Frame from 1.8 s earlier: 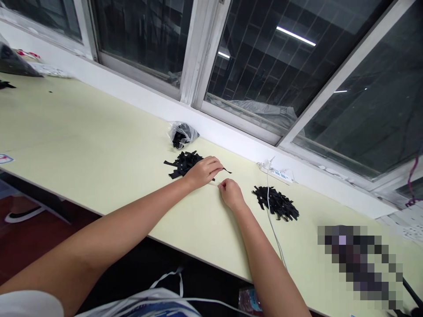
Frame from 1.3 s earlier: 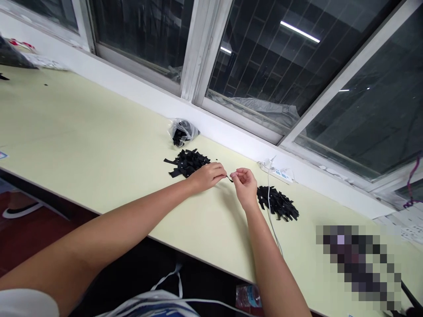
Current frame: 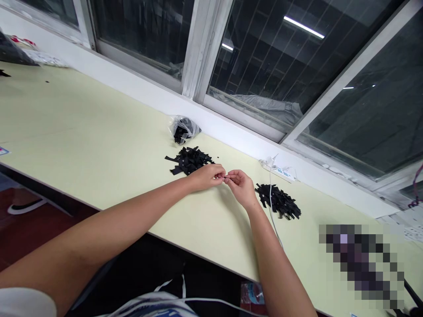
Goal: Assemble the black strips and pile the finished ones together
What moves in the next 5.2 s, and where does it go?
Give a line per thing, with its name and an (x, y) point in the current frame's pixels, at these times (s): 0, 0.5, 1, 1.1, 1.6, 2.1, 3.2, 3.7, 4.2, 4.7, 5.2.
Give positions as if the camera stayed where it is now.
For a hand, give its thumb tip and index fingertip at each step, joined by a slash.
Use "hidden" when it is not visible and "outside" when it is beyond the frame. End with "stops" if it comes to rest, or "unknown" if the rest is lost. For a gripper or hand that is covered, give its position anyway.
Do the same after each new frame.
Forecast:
black fabric strip: (225, 177) (272, 177) hidden hidden hidden hidden hidden hidden hidden hidden hidden
left hand: (223, 179)/(222, 181) (212, 158)/(217, 159) (210, 167)/(208, 165) (209, 168)/(208, 168) (213, 161)/(210, 166) (225, 179)/(225, 183) (221, 181)/(225, 185) (218, 180)/(219, 187) (220, 180)/(224, 183) (218, 167)/(218, 174) (216, 171)/(218, 177)
right hand: (224, 179)/(228, 175) (277, 182)/(276, 181) (278, 187)/(281, 184) (269, 183)/(272, 179) (232, 176)/(230, 172) (229, 175)/(226, 172) (225, 180)/(221, 182) (223, 182)/(217, 184) (225, 181)/(220, 181) (231, 181)/(226, 182) (231, 179)/(228, 181)

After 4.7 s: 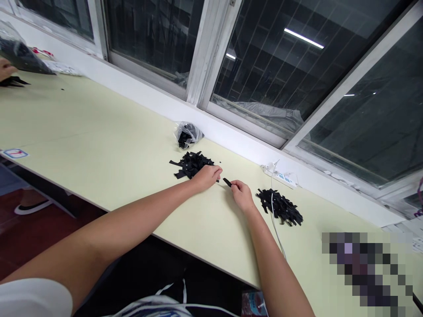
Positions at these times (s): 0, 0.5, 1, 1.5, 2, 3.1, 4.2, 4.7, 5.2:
black fabric strip: (228, 182) (229, 181) (229, 181) (229, 181) (229, 181) (223, 181) (225, 180) (236, 177) (235, 177)
left hand: (221, 172)/(221, 178) (218, 175)/(221, 181) (218, 172)/(220, 179) (218, 173)/(219, 179) (218, 174)/(220, 181) (225, 184)/(228, 185) (226, 182)/(226, 180) (215, 177)/(221, 176) (213, 177)/(215, 177)
right hand: (233, 186)/(228, 187) (234, 184)/(230, 186) (233, 184)/(230, 187) (233, 185)/(230, 187) (233, 184)/(229, 187) (229, 184)/(225, 185) (227, 183)/(227, 185) (239, 178)/(239, 183) unknown

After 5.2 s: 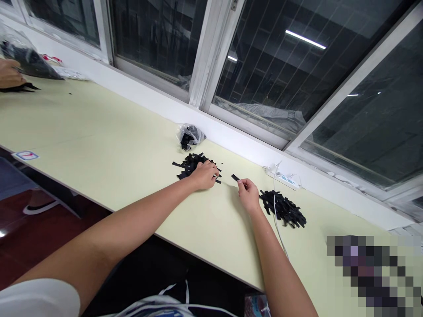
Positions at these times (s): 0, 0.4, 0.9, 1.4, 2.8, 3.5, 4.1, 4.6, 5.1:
black fabric strip: (237, 178) (236, 179) (235, 179) (234, 180) (231, 182) (227, 182) (229, 185) stops
left hand: (215, 178)/(217, 178) (216, 172)/(215, 175) (217, 182)/(217, 185) (217, 186)/(216, 187) (231, 181)/(229, 184) (225, 186)/(229, 184) (232, 182)/(230, 186) (234, 187)/(232, 185) (230, 185)/(230, 186)

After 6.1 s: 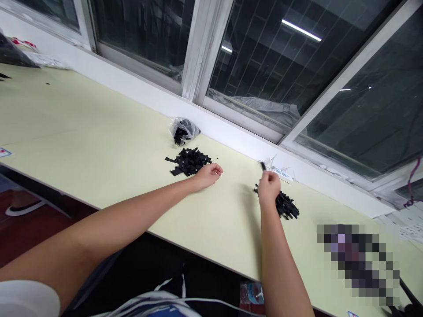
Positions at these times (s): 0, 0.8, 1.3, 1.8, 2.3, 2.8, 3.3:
left hand: (219, 178)/(222, 174) (217, 172)/(221, 171) (212, 173)/(219, 169) (213, 169)/(217, 168) (208, 165)/(213, 165) (204, 164)/(210, 162) (203, 165)/(211, 163)

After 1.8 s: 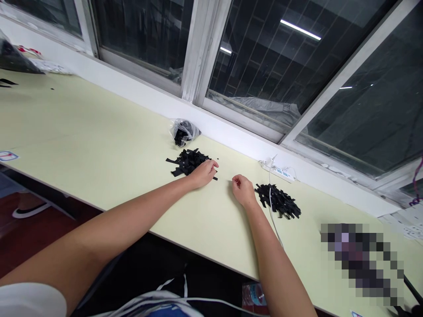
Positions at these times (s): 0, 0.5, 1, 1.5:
left hand: (213, 169)/(218, 168) (209, 166)/(214, 165) (205, 165)/(211, 162) (204, 165)/(211, 164)

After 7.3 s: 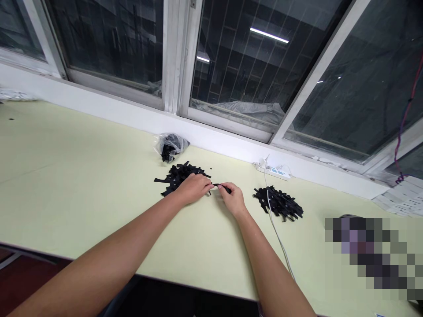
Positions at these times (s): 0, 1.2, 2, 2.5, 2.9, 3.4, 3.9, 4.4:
left hand: (214, 186)/(210, 191) (214, 190)/(221, 194) (215, 187)/(217, 194) (213, 182)/(217, 185) (213, 185)/(218, 182) (217, 185)/(219, 187) (220, 185)/(223, 184) (220, 187)/(218, 189)
right hand: (220, 186)/(218, 187) (218, 189)/(214, 189) (220, 186)/(219, 188) (228, 185)/(228, 188) (227, 185)/(226, 188) (229, 183)/(229, 185) (228, 182)/(228, 184) (224, 183)/(224, 183)

